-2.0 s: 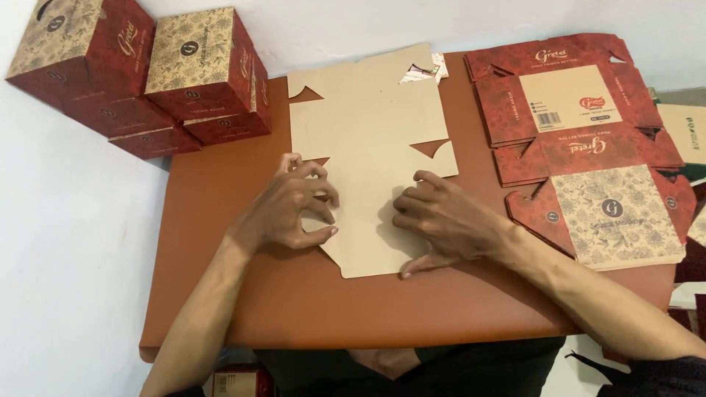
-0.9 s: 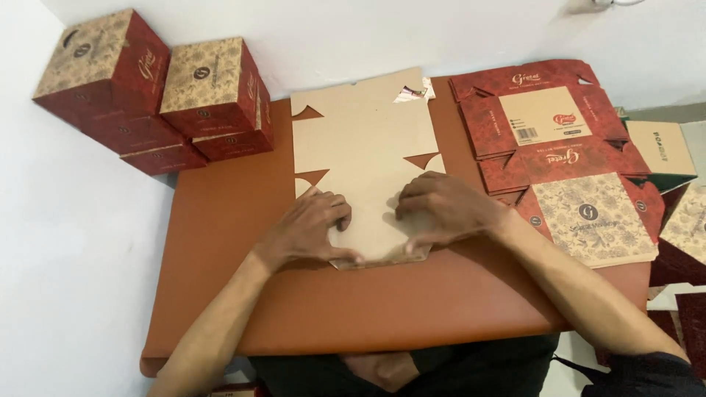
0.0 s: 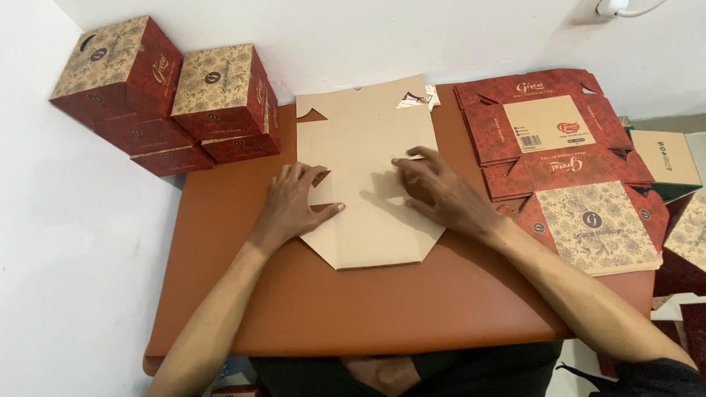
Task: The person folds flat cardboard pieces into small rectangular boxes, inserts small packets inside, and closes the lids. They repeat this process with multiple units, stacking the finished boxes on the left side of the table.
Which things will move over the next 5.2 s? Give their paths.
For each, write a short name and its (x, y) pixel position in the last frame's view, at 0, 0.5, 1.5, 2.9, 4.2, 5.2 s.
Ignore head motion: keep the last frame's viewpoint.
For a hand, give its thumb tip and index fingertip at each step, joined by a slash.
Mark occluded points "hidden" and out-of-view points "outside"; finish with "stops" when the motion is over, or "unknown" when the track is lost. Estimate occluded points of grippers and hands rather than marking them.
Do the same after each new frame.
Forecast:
red and tan cardboard box blank: (367, 176) (365, 174) (367, 174) (369, 175) (376, 192) (376, 193)
left hand: (341, 209)/(323, 173) (320, 171)/(302, 153) (334, 199)/(331, 195) (355, 280)/(355, 264) (333, 202)/(313, 161) (378, 235)/(371, 182)
right hand: (410, 205)/(396, 161) (398, 204)/(389, 194) (401, 208)/(374, 192) (410, 247)/(401, 214) (410, 176)/(418, 158) (378, 232)/(386, 181)

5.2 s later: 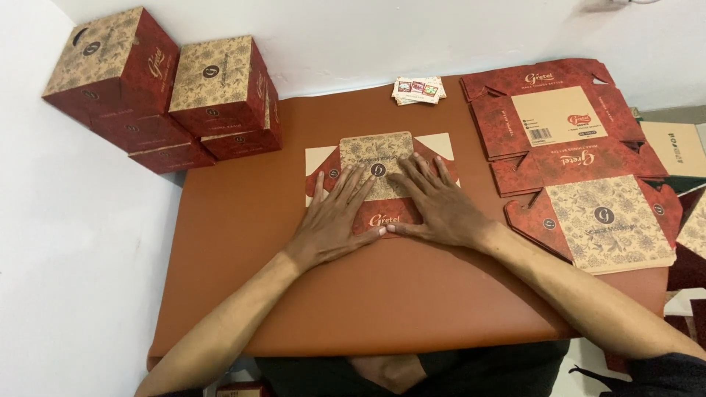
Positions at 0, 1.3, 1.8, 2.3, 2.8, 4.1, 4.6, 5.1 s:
red and tan cardboard box blank: (381, 190) (382, 189) (382, 206) (382, 207) (384, 207) (374, 199) (376, 194) (375, 188)
left hand: (383, 233)/(376, 179) (365, 210)/(340, 149) (342, 220)/(357, 211) (373, 225)/(375, 200) (376, 225)/(386, 205) (358, 222)/(365, 199) (363, 243)/(365, 220) (366, 249)/(370, 214)
right hand: (384, 230)/(390, 178) (406, 196)/(418, 131) (431, 195)/(418, 197) (397, 212)/(391, 203) (406, 198)/(399, 188) (414, 228)/(417, 223) (421, 183)/(417, 161) (423, 177)/(416, 153)

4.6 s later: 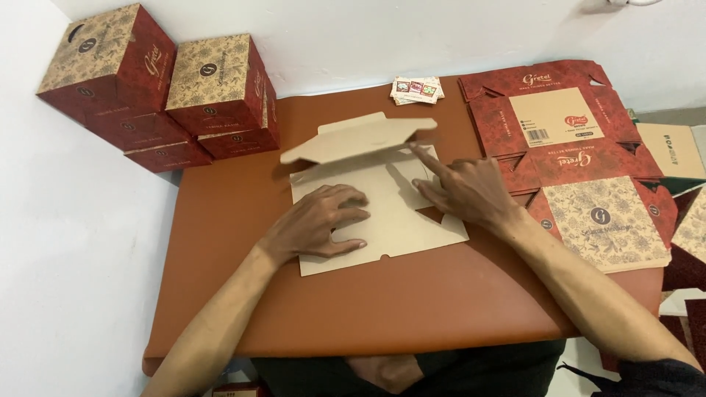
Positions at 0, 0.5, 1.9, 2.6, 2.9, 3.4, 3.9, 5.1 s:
red and tan cardboard box blank: (375, 193) (375, 187) (370, 184) (367, 183) (367, 180) (367, 181) (368, 180) (376, 168)
left hand: (362, 242)/(364, 220) (365, 248)/(369, 214) (366, 237)/(379, 221) (334, 202)/(358, 179) (341, 227)/(366, 195) (335, 243)/(329, 241) (349, 270)/(375, 199) (346, 234)/(344, 217)
right hand: (421, 183)/(416, 160) (422, 176)/(415, 152) (424, 249)/(412, 225) (390, 244)/(390, 224) (392, 240)/(371, 232) (392, 240)/(380, 235) (393, 233)/(373, 225) (405, 212)/(405, 208)

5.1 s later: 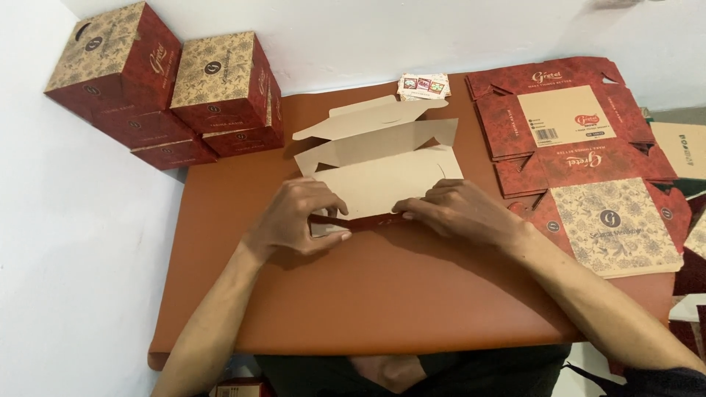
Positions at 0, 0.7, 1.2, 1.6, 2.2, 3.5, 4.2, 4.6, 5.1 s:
red and tan cardboard box blank: (379, 168) (377, 165) (378, 162) (377, 176) (385, 196) (386, 197) (385, 198) (379, 193) (381, 193)
left hand: (348, 234)/(347, 217) (371, 216)/(375, 180) (380, 228)/(370, 181) (377, 221)/(380, 201) (366, 269)/(383, 253) (390, 267)/(412, 239) (370, 231)/(383, 213) (325, 181)/(329, 172) (343, 195)/(350, 170)
right hand: (408, 213)/(408, 209) (393, 212)/(387, 175) (391, 225)/(389, 176) (413, 175)/(407, 164) (435, 159)/(439, 166) (414, 200)/(402, 191) (434, 229)/(410, 194) (406, 235)/(405, 208) (398, 240)/(385, 192)

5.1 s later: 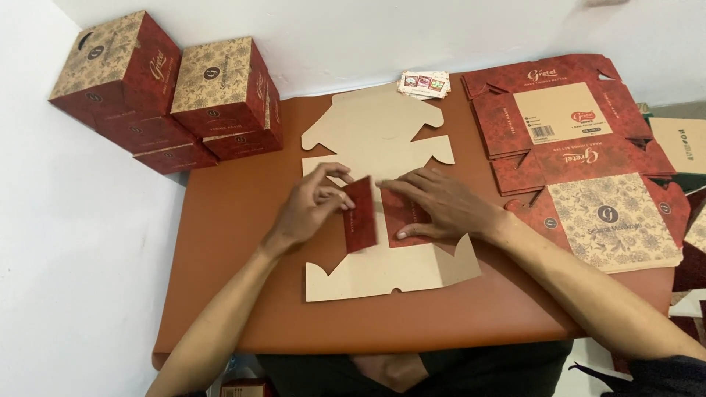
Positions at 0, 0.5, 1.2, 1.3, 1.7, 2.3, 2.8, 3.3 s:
red and tan cardboard box blank: (378, 193) (378, 192) (376, 209) (377, 210) (380, 219) (382, 216) (393, 172) (393, 187)
left hand: (341, 196)/(347, 171) (345, 209)/(347, 202) (355, 278)/(374, 210) (355, 283)/(378, 212) (355, 285)/(376, 219) (344, 272)/(379, 215) (324, 194)/(346, 174) (334, 188)/(331, 143)
right hand: (396, 240)/(383, 192) (397, 240)/(385, 215) (416, 175)/(422, 136) (416, 175)/(418, 141) (432, 147)/(437, 128) (453, 135)/(430, 143) (501, 140)/(488, 128) (392, 218)/(386, 191)

